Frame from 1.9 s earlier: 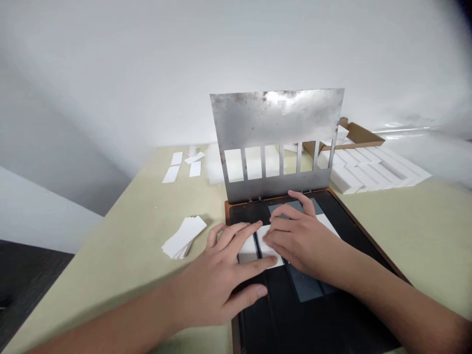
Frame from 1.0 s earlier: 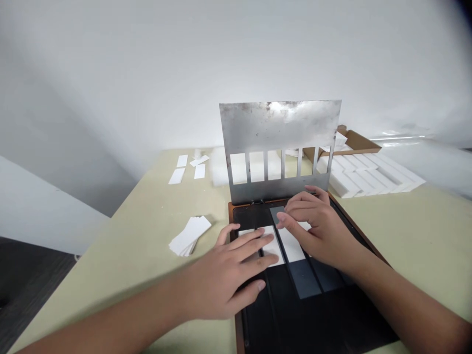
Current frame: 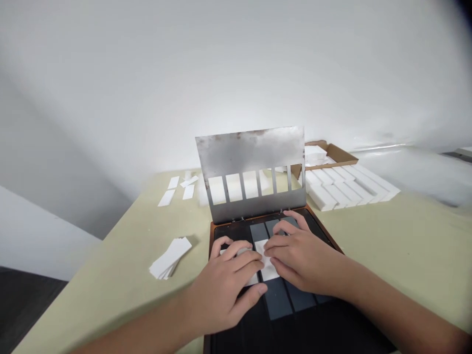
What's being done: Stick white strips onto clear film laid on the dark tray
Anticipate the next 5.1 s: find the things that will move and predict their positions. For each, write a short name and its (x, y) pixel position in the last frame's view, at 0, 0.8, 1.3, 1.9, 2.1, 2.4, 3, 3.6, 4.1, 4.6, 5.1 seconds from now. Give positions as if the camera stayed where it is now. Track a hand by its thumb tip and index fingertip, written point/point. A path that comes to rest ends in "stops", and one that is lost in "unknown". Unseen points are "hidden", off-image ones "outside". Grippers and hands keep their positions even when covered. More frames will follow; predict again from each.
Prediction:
clear film strip: (277, 297) (277, 297) (277, 297) (277, 297) (277, 297) (278, 297) (268, 261) stops
left hand: (259, 286)/(268, 272) (260, 284)/(270, 270) (259, 284)/(269, 268) (258, 284)/(269, 269) (259, 285)/(268, 270) (259, 286)/(267, 270) (262, 290)/(271, 270) (271, 315)/(281, 298) (265, 294)/(278, 281) (258, 293)/(272, 276) (264, 292)/(275, 275)
right hand: (274, 260)/(268, 262) (273, 279)/(261, 254) (272, 276)/(259, 250) (273, 274)/(268, 259) (273, 275)/(268, 262) (273, 301)/(262, 259) (267, 268)/(258, 253) (268, 260)/(257, 249) (269, 259)/(257, 249) (265, 262)/(256, 247) (265, 258)/(257, 239)

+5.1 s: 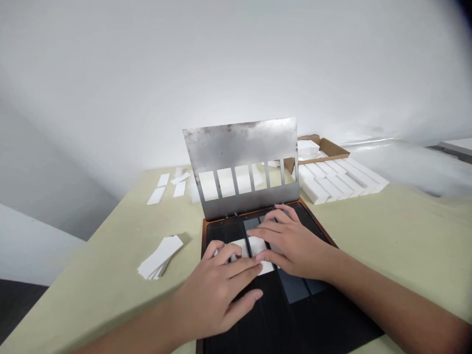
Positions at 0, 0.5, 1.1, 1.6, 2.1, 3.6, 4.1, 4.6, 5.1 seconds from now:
clear film strip: (294, 287) (294, 287) (294, 287) (294, 287) (294, 287) (281, 246) stops
left hand: (257, 287)/(268, 270) (258, 289)/(267, 270) (259, 286)/(267, 269) (256, 287)/(265, 271) (265, 284)/(270, 274) (296, 302)/(298, 273) (280, 273)/(284, 258) (279, 274)/(287, 266) (274, 256)/(278, 248)
right hand: (258, 253)/(250, 235) (260, 249)/(257, 241) (266, 245)/(264, 252) (268, 245)/(266, 253) (278, 218)/(278, 233) (282, 239)/(266, 228) (282, 263)/(268, 229) (283, 242)/(270, 234) (281, 266)/(270, 236)

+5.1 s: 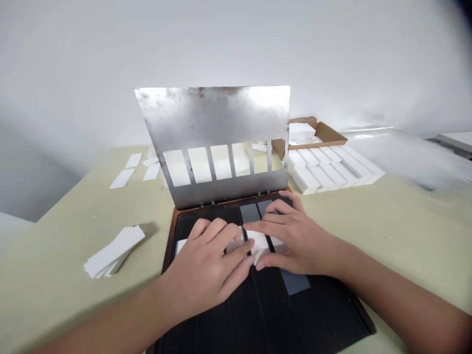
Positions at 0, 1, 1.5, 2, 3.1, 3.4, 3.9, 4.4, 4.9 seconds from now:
left hand: (248, 255)/(255, 245) (248, 263)/(256, 248) (257, 281)/(266, 263) (256, 281)/(263, 265) (251, 273)/(261, 263) (261, 272)/(261, 268) (274, 259)/(277, 246) (278, 261)/(281, 244) (281, 301)/(300, 296)
right hand: (255, 266)/(247, 232) (257, 244)/(244, 232) (254, 235)/(247, 213) (258, 231)/(250, 228) (258, 250)/(262, 255) (290, 196)/(282, 218) (286, 229)/(284, 234) (291, 287)/(270, 229) (285, 249)/(269, 226)

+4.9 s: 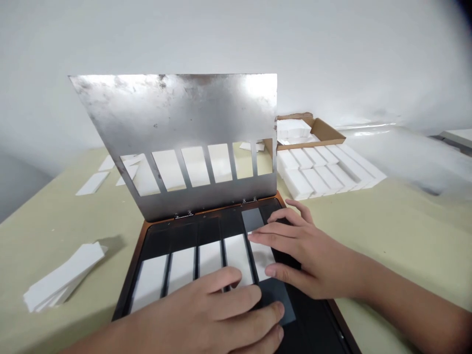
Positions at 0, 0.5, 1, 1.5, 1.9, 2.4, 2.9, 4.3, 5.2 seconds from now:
clear film strip: (279, 301) (280, 302) (281, 303) (280, 302) (280, 303) (280, 303) (280, 303) (263, 253) (263, 251)
left hand: (259, 346)/(282, 337) outside/(280, 323) outside/(283, 327) outside/(282, 325) outside/(281, 323) outside/(284, 324) outside/(284, 324) (267, 322)/(280, 283) (273, 324)/(286, 279)
right hand: (268, 275)/(251, 244) (269, 280)/(255, 246) (269, 282)/(255, 244) (270, 283)/(255, 245) (270, 283)/(255, 245) (269, 281)/(254, 244) (269, 280)/(254, 244) (272, 247)/(253, 236) (261, 247)/(253, 240)

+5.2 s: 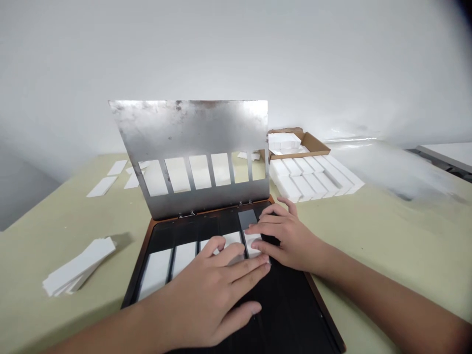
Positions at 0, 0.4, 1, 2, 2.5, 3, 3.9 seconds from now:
white strip: (155, 274) (155, 274) (155, 274) (155, 274) (152, 288) outside hidden
white strip: (184, 261) (184, 261) (184, 261) (184, 261) (184, 261) (184, 261) outside
white strip: (207, 247) (207, 247) (207, 247) (207, 247) (207, 247) (207, 247) (218, 339)
white strip: (233, 248) (233, 248) (233, 248) (233, 248) (233, 248) (233, 248) outside
white strip: (256, 246) (257, 247) (257, 249) (256, 249) (257, 284) outside hidden
left hand: (263, 304)/(274, 267) (257, 299)/(267, 262) (252, 301)/(265, 262) (252, 302)/(268, 263) (169, 322)/(167, 276) outside outside
right hand: (254, 242)/(248, 236) (255, 232)/(247, 217) (258, 240)/(255, 247) (266, 243)/(269, 259) (247, 351)/(235, 263) outside outside

